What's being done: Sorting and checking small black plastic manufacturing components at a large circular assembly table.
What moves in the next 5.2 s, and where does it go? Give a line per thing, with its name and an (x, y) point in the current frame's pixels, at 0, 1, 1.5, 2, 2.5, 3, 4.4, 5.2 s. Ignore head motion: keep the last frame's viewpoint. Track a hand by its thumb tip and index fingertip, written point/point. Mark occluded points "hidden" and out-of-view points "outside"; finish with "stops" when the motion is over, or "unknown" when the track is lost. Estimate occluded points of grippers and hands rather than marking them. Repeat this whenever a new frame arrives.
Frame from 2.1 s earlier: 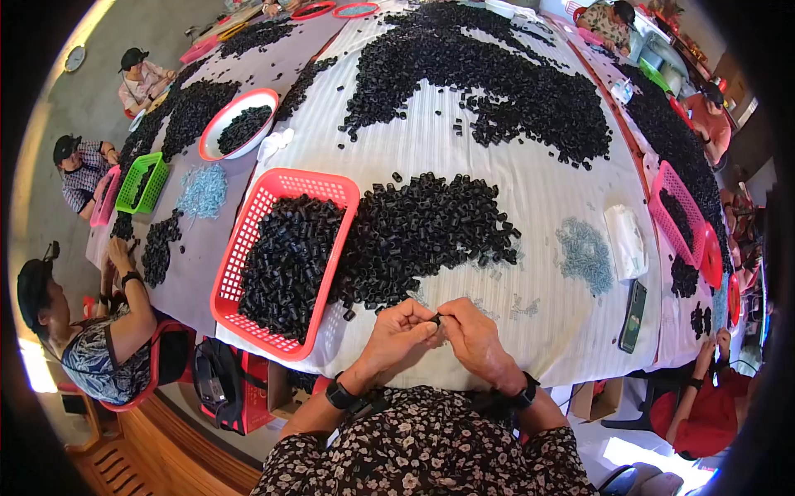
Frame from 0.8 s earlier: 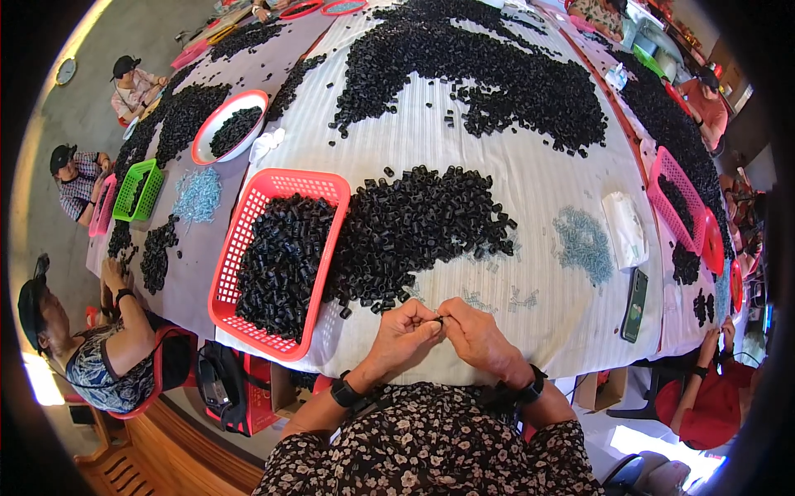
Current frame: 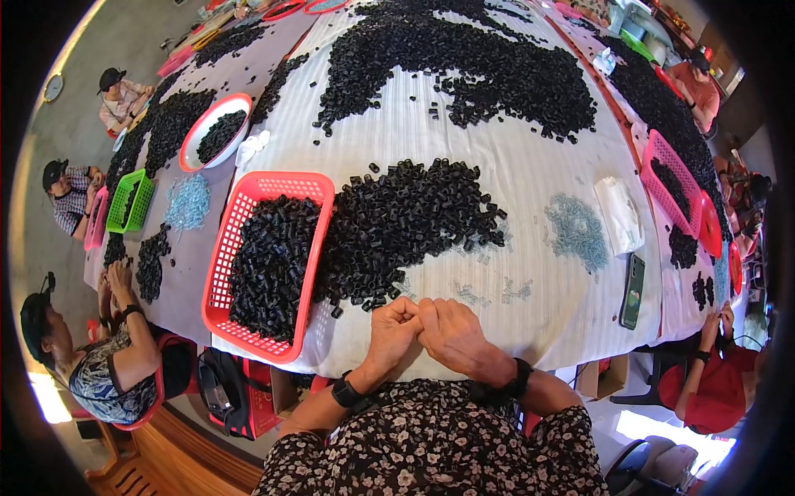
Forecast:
left hand: (429, 314)/(426, 317) (423, 305)/(416, 310) (344, 295)/(345, 281) (277, 305)/(271, 293) (381, 319)/(386, 307) (372, 304)/(374, 293) (392, 309)/(392, 303) (402, 298)/(402, 289)
right hand: (428, 325)/(426, 310) (423, 320)/(422, 306) (476, 280)/(478, 277) (454, 283)/(454, 283) (421, 307)/(413, 301) (416, 292)/(414, 286) (431, 302)/(431, 297) (442, 300)/(443, 296)

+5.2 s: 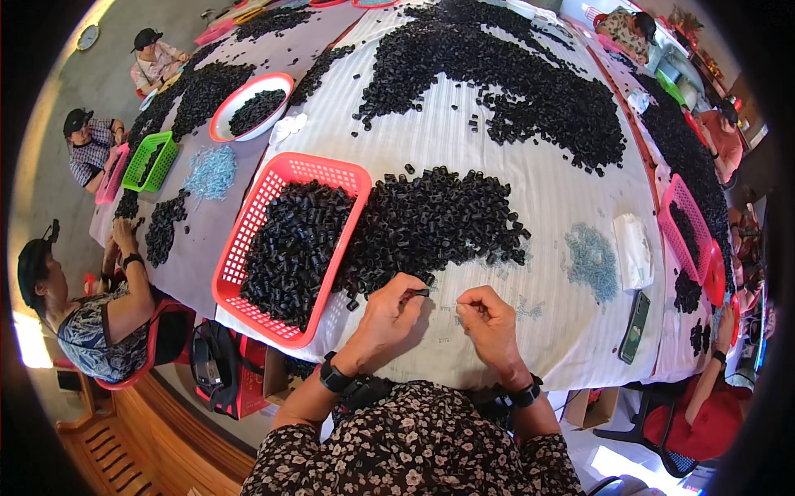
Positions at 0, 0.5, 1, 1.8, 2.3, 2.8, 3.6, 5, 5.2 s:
small black plastic part: (421, 293) (418, 302) (433, 312) (426, 310) (381, 302) (369, 311) (390, 309) (431, 312) (433, 313)
left hand: (419, 301)/(421, 292) (425, 307)/(421, 295) (430, 319)/(437, 308) (424, 312)/(427, 308) (377, 308)/(383, 300) (364, 316)/(369, 307) (386, 312)/(388, 307) (427, 316)/(431, 309) (430, 316)/(433, 312)
right hand: (459, 308)/(460, 304) (442, 313)/(443, 308) (445, 314)/(446, 308) (433, 308)/(434, 303) (422, 299)/(431, 302) (405, 308)/(404, 302) (493, 291)/(480, 273) (456, 306)/(450, 297) (448, 314)/(446, 304)

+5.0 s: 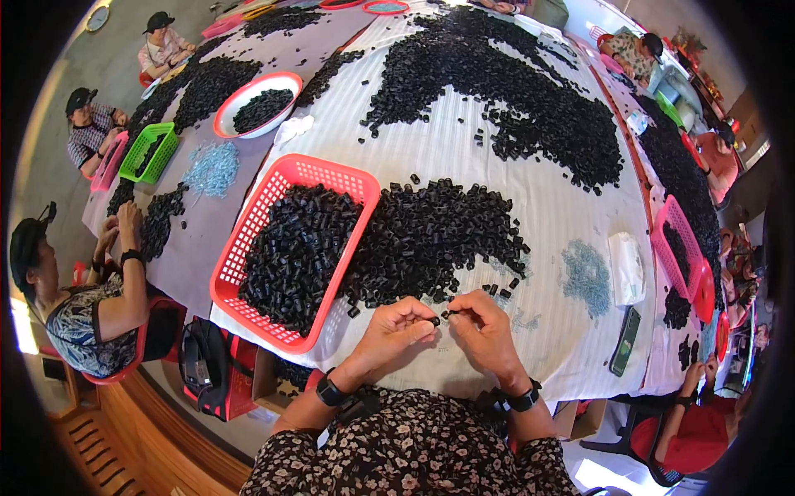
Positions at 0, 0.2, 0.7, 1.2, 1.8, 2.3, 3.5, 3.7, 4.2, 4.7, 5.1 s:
left hand: (430, 325)/(434, 319) (433, 326)/(435, 321) (437, 330)/(437, 328) (432, 330)/(426, 333) (421, 319)/(418, 322) (283, 275)/(278, 270) (433, 305)/(439, 299) (468, 307)/(480, 296) (476, 301)/(485, 294) (460, 331)/(466, 322) (452, 330)/(459, 319)
right hand: (457, 317)/(453, 307) (450, 324)/(448, 314) (448, 331)/(444, 319) (427, 344)/(429, 324) (422, 334)/(426, 317) (474, 317)/(474, 318) (462, 332)/(462, 323) (499, 330)/(498, 322) (502, 330)/(506, 325) (479, 329)/(481, 323) (473, 335)/(475, 330)

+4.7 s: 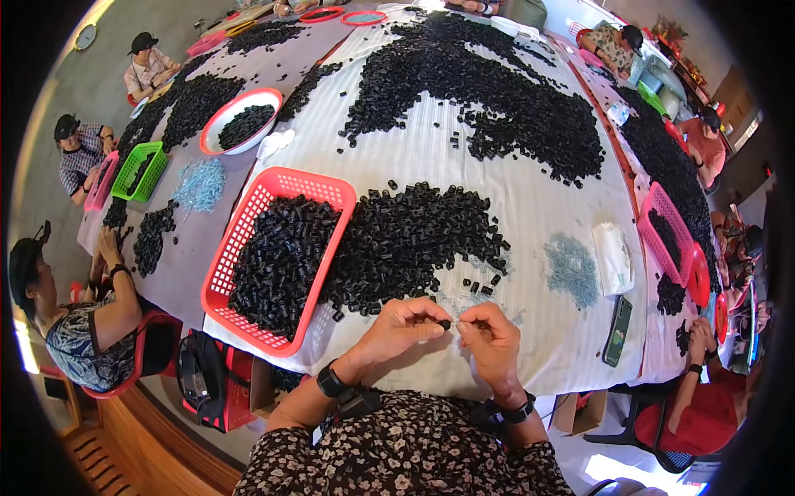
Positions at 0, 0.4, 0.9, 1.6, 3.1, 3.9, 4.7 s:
small black plastic part: (445, 325) (434, 322) (429, 326) (425, 366) (415, 343) (412, 328) (423, 333)
left hand: (441, 328)/(446, 319) (434, 328)/(441, 317) (422, 321)/(424, 314) (421, 366)/(420, 363) (412, 346)/(414, 343) (410, 330)/(412, 323) (422, 336)/(419, 335)
right hand: (459, 326)/(462, 320) (455, 332)/(457, 327) (441, 329)/(443, 325) (429, 367)/(436, 365) (428, 340)/(432, 345) (441, 323)/(438, 313) (425, 345)/(425, 331)

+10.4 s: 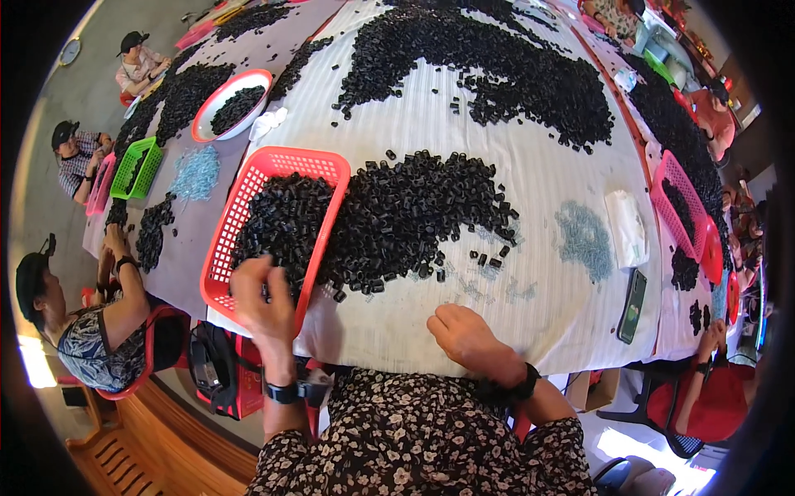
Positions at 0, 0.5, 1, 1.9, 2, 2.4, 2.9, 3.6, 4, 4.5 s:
small black plastic part: hidden hidden (439, 293) (437, 305) (437, 306) (444, 310) (449, 304) (447, 301) (446, 300) (451, 307)
left hand: (279, 271)/(270, 261) (445, 283)/(443, 276) (430, 292)/(436, 283) (429, 305)/(432, 300) (430, 306)/(433, 301) (437, 311)/(439, 306) (443, 302)/(449, 299) (451, 305)/(448, 305) (444, 295)/(447, 298) (448, 311)/(453, 305)
right hand: (445, 333)/(441, 329) (468, 319)/(467, 309) (477, 309)/(479, 301) (468, 293)/(468, 282) (461, 301)/(461, 292) (455, 309)/(456, 304) (463, 303)/(463, 295) (463, 299)/(465, 299) (466, 295)/(466, 289) (467, 298)/(466, 301)

